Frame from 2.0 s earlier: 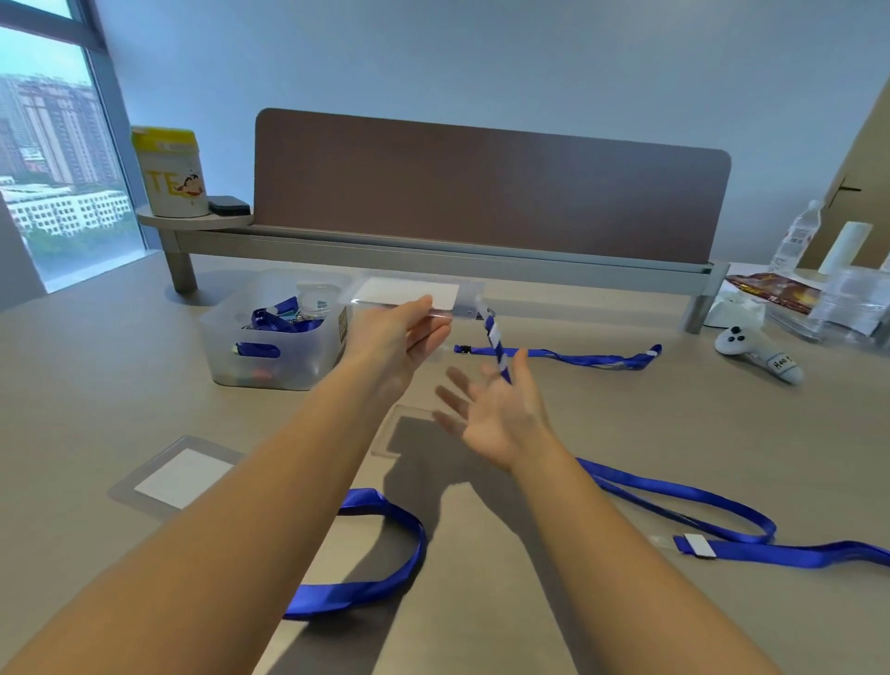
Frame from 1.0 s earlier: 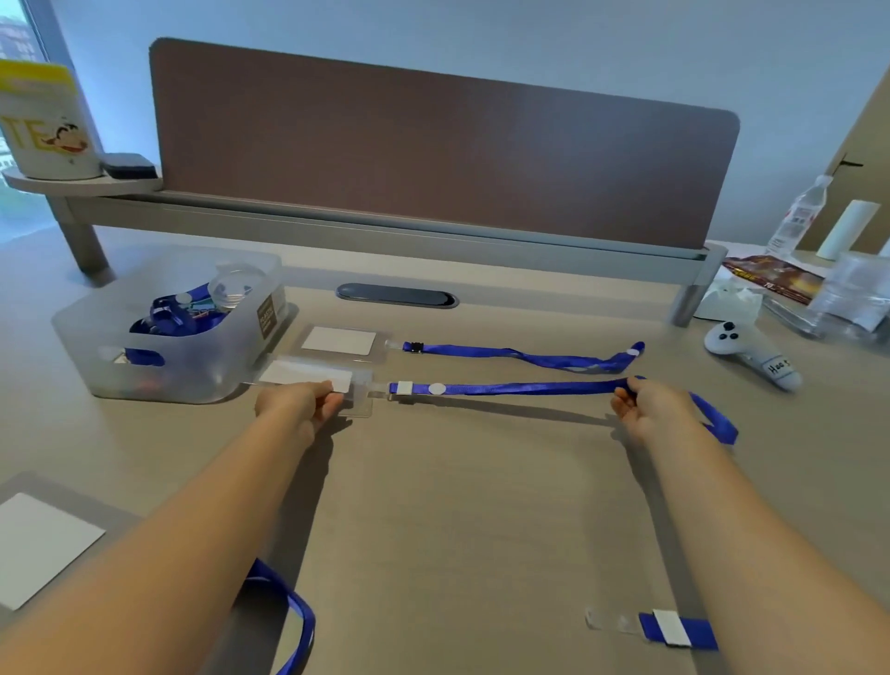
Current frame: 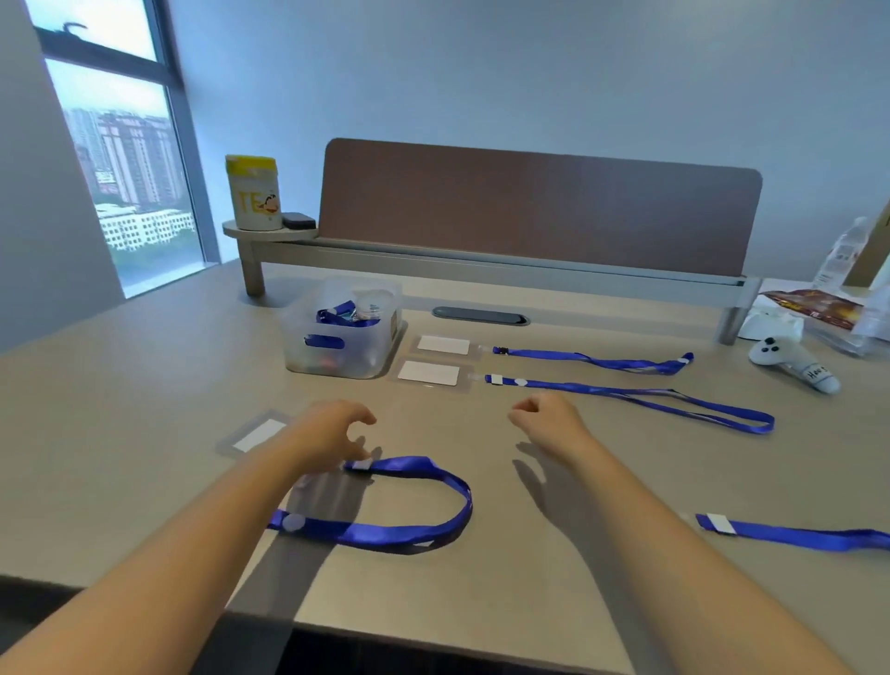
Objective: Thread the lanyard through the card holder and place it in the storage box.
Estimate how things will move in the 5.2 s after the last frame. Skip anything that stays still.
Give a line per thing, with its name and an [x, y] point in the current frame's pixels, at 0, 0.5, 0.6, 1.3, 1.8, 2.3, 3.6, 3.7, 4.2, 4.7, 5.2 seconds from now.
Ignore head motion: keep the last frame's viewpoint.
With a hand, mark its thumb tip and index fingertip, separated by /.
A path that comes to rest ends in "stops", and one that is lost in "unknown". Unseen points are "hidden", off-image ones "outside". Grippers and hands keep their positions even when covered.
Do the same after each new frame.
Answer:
clear card holder with white card: [260, 436] [260, 436] [260, 436] [396, 367] [407, 368] [407, 428] [420, 395] [418, 378] [384, 343] [356, 394] [351, 402]
blue lanyard: [452, 526] [452, 526] [452, 526] [467, 530] [465, 524] [469, 524] [459, 512] [464, 509] [453, 474] [437, 479] [452, 468]
left hand: [372, 446]/[378, 410] [325, 482]/[325, 455] [331, 476]/[329, 451] [409, 360]/[413, 341] [386, 394]/[402, 368] [391, 414]/[399, 387] [421, 369]/[423, 354] [411, 357]/[410, 354] [377, 343]/[373, 336] [346, 387]/[345, 384] [344, 396]/[345, 384]
right hand: [513, 408]/[511, 412] [465, 431]/[465, 429] [466, 434]/[467, 432] [424, 384]/[412, 390] [434, 379]/[416, 381] [428, 369]/[420, 375] [434, 342]/[438, 355] [438, 346]/[448, 357] [474, 330]/[468, 327] [448, 482]/[423, 440] [480, 520]/[453, 443]

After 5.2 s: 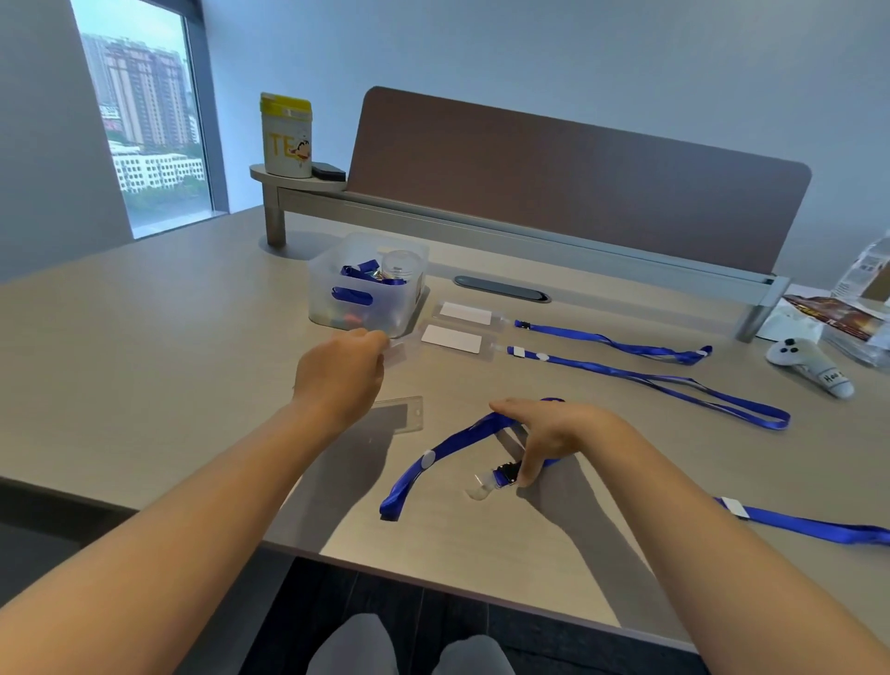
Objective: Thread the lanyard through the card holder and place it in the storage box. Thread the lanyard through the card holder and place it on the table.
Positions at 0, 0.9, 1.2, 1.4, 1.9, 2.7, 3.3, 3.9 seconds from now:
clear card holder with white card: [388, 355] [340, 320] [318, 275] [306, 248] [310, 252] [571, 394] [593, 396] [569, 389]
blue lanyard: [487, 427] [473, 362] [411, 279] [385, 249] [368, 271] [375, 268] stops
blue lanyard: [834, 532] [834, 532] [834, 532] [834, 532] [834, 532] [834, 532] outside [739, 503]
left hand: [389, 346]/[387, 335] [327, 300]/[332, 305] [308, 249]/[311, 255] [291, 223]/[297, 230] [299, 235]/[303, 233] [553, 384]/[583, 367] [595, 385]/[594, 388] [582, 345]/[585, 329]
right hand: [510, 479]/[484, 405] [447, 318]/[453, 317] [404, 238]/[408, 246] [386, 209]/[389, 217] [368, 251]/[376, 262] [686, 480]/[680, 461] [673, 444]/[674, 447] [620, 357]/[616, 373]

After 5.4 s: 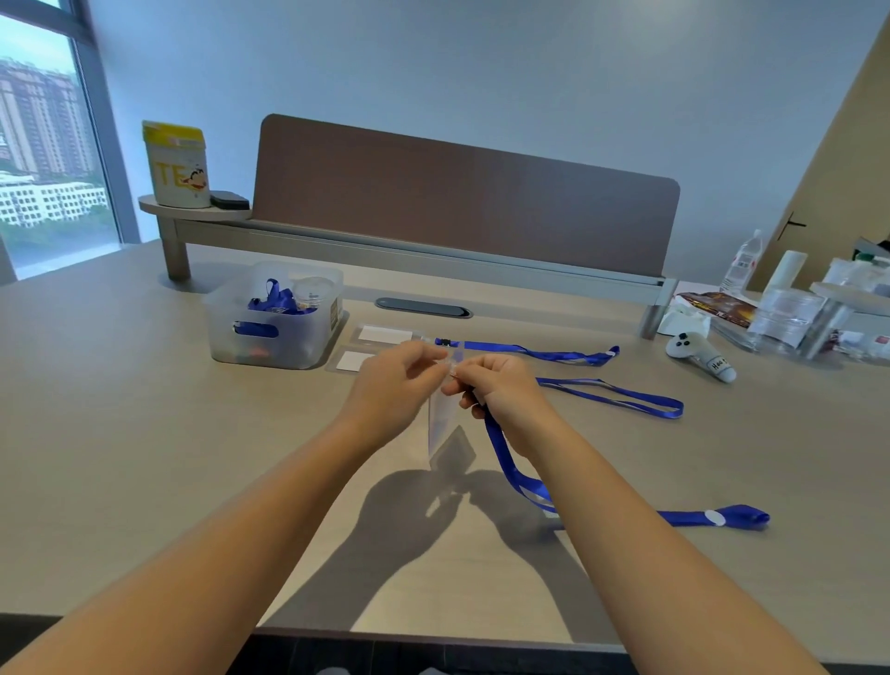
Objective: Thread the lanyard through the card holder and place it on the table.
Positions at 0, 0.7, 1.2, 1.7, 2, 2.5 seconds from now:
clear card holder with white card: [442, 404] [418, 391] [435, 340] [392, 308] [401, 302] [327, 374]
blue lanyard: [542, 497] [615, 509] [532, 473] [505, 446] [581, 488] [533, 403]
left hand: [448, 355]/[452, 342] [430, 346]/[430, 349] [400, 362]/[419, 432] [402, 318]/[400, 310] [412, 312]/[414, 307] [339, 379]/[328, 380]
right hand: [450, 367]/[441, 378] [426, 354]/[419, 363] [446, 340]/[437, 345] [472, 361]/[466, 378] [479, 351]/[442, 360] [589, 390]/[581, 388]

